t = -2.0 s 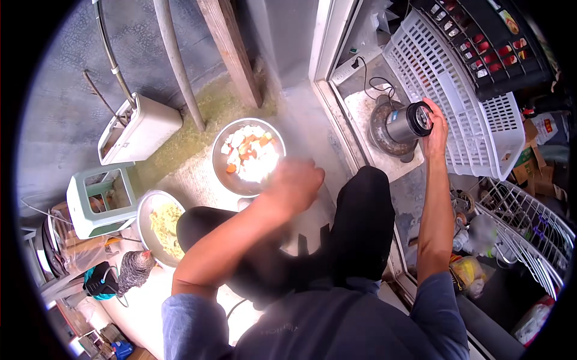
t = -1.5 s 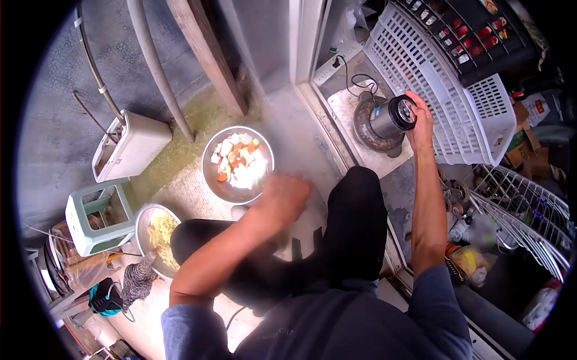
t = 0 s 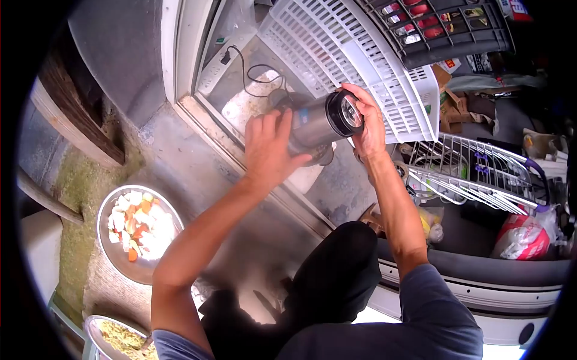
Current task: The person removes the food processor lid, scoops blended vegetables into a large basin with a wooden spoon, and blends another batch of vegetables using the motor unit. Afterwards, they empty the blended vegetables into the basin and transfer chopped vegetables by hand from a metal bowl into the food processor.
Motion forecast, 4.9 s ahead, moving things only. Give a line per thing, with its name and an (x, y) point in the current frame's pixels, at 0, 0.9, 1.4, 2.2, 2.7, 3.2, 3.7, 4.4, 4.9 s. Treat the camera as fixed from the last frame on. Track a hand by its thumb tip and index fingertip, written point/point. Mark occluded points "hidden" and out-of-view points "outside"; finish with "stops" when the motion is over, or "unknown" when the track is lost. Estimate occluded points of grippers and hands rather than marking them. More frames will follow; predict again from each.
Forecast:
steel and black motor unit: (325, 121) (320, 124) (343, 118) (332, 122) (323, 128) (325, 125) (331, 128) (350, 145) (349, 149)
left hand: (304, 158)/(289, 112) (306, 157)/(285, 110) (305, 156)/(285, 110) (307, 155)/(287, 106) (312, 154)/(293, 106) (310, 153)/(294, 107) (310, 154)/(293, 106) (302, 129)/(269, 96) (278, 138)/(246, 103)
right hand: (358, 102)/(343, 86) (328, 125)/(350, 82) (357, 109)/(372, 81) (342, 118)/(363, 82) (337, 122)/(358, 81) (345, 125)/(361, 85) (354, 128)/(368, 85) (354, 135)/(372, 126) (341, 145)/(358, 128)

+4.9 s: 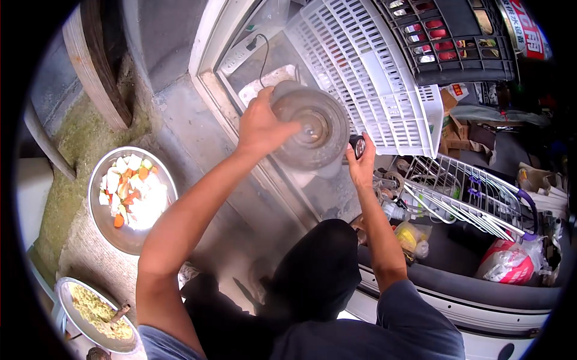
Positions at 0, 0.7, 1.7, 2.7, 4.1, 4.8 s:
steel and black motor unit: (355, 148) (227, 186) (227, 186) (227, 186) hidden hidden
clear food processor lid: (308, 128) (156, 201) (109, 218) (212, 174) (162, 216) (162, 216)
steel food processor bowl: (305, 136) (165, 205) (191, 176) (249, 147) (98, 290) (103, 320)
white chopper blade assembly: hidden hidden (191, 179) (191, 179) (93, 280) (125, 210)
left hand: (293, 125)/(268, 88) (148, 217)/(123, 197) (116, 209)/(130, 189) (194, 193)/(215, 193) (108, 318)/(100, 303) (120, 347)/(113, 337)
right hand: (346, 146)/(364, 133) (196, 167)/(191, 155) (221, 160)/(221, 146) (286, 150)/(290, 134) (79, 285)/(83, 282) (118, 203)/(122, 199)

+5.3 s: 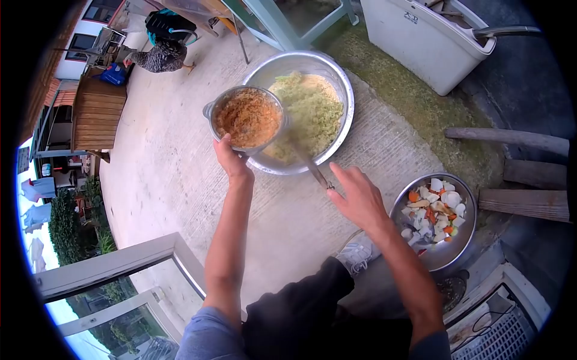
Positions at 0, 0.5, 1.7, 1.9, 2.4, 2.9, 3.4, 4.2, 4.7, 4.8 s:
steel food processor bowl: (247, 119) (229, 113) (264, 92) (266, 90) (273, 91) (265, 99) (270, 105) (266, 106) (260, 98) (260, 96)
wooden spoon: (305, 158) (298, 134) (303, 139) (299, 127) (290, 141) (291, 129) (289, 123) (294, 125) (268, 135) (272, 137)
left hand: (227, 136)/(226, 130) (211, 125)/(204, 118) (272, 114)/(256, 80) (270, 113)/(249, 77) (282, 110)/(259, 77) (257, 106)/(235, 81) (243, 112)/(235, 93) (244, 124)/(236, 109) (238, 122)/(238, 104) (233, 115)/(237, 99)
right hand: (334, 192)/(337, 165) (317, 168)/(321, 145) (320, 159)/(318, 141) (317, 149)/(316, 129) (309, 167)/(306, 152) (325, 158)/(312, 137) (318, 161)/(315, 139) (305, 158)/(291, 157) (292, 174)/(284, 159) (297, 171)/(294, 153)

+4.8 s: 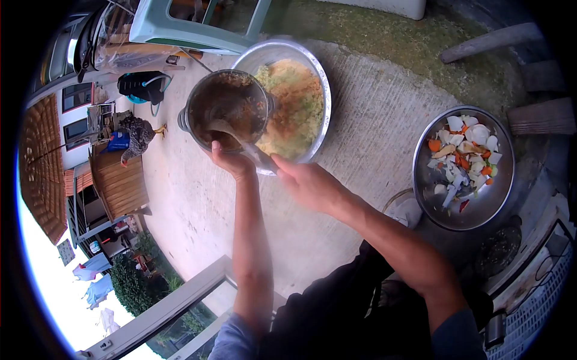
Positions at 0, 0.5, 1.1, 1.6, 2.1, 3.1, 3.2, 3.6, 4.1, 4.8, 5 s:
steel food processor bowl: (227, 112) (237, 106) (236, 109) (240, 119) (235, 123) (301, 84) (346, 81) (391, 102) (395, 116) (230, 117) (239, 118)
wooden spoon: (248, 148) (273, 131) (269, 133) (276, 128) (257, 126) (351, 170) (387, 159) (446, 116) (477, 145) (270, 119) (262, 117)
left hand: (210, 142)/(209, 125) (221, 125)/(200, 114) (220, 125)/(197, 117) (223, 135)/(202, 127) (212, 149)/(217, 132) (243, 118)/(261, 91) (275, 97)/(298, 77) (340, 66)/(348, 71) (352, 78)/(363, 82) (204, 125)/(196, 119) (218, 127)/(203, 120)
right hand: (281, 173)/(274, 155) (307, 150)/(294, 134) (307, 154)/(291, 138) (322, 142)/(301, 131) (284, 157)/(273, 144) (396, 239)/(391, 201) (428, 235)/(425, 193) (512, 169)/(495, 137) (529, 213)/(529, 180) (322, 131)/(303, 114) (321, 128)/(298, 112)

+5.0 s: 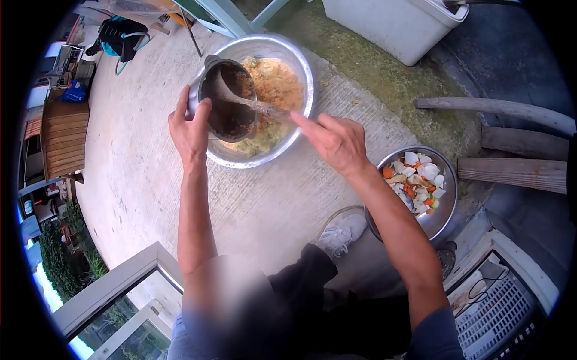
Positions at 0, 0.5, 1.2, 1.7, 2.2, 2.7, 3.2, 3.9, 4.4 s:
steel food processor bowl: (224, 100) (220, 95) (226, 102) (221, 103) (229, 93) (222, 92) (216, 90) (181, 102) (413, 137)
wooden spoon: (257, 106) (262, 111) (252, 116) (246, 132) (227, 136) (244, 138) (261, 131) (270, 107) (269, 117)
left hand: (203, 101)/(186, 90) (207, 100)/(182, 82) (207, 119)/(181, 96) (210, 122)/(178, 104) (198, 117)/(186, 99) (200, 109)/(181, 98) (196, 103)/(176, 96) (155, 134)/(167, 113) (360, 123)/(370, 115)
right hand: (307, 133)/(295, 113) (314, 142)/(306, 122) (290, 153)/(288, 130) (290, 166)/(290, 148) (258, 174)/(254, 186) (291, 177)/(287, 158) (303, 175)/(302, 152) (286, 140)/(292, 120) (395, 248)/(399, 240)

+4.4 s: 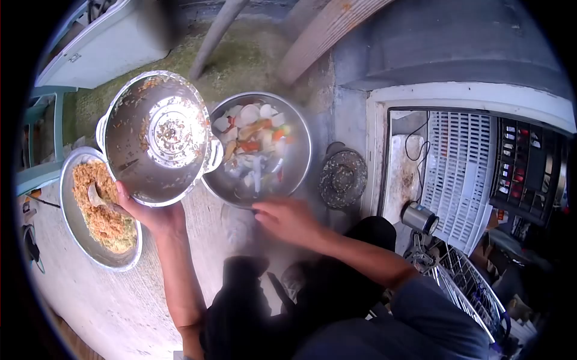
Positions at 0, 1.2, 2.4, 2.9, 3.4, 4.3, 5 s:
clear food processor lid: (343, 178) (401, 199) (407, 175) stops
steel food processor bowl: (158, 138) (365, 161) (362, 177) stops
white chopper blade assembly: (256, 171) hidden (252, 166) (255, 177) (378, 179) (353, 172) (356, 173)
left hand: (116, 183)/(130, 156) (342, 152)/(333, 140) (215, 167)/(219, 169) (200, 156)/(203, 152) (224, 154)/(220, 144) (232, 160)/(219, 147) (228, 133)/(213, 124)
right hand: (259, 216)/(257, 205) (419, 192)/(420, 185) (263, 192)/(255, 187) (271, 189)/(268, 186) (393, 189)/(391, 182) (361, 175)/(366, 172) (243, 128)/(245, 106)

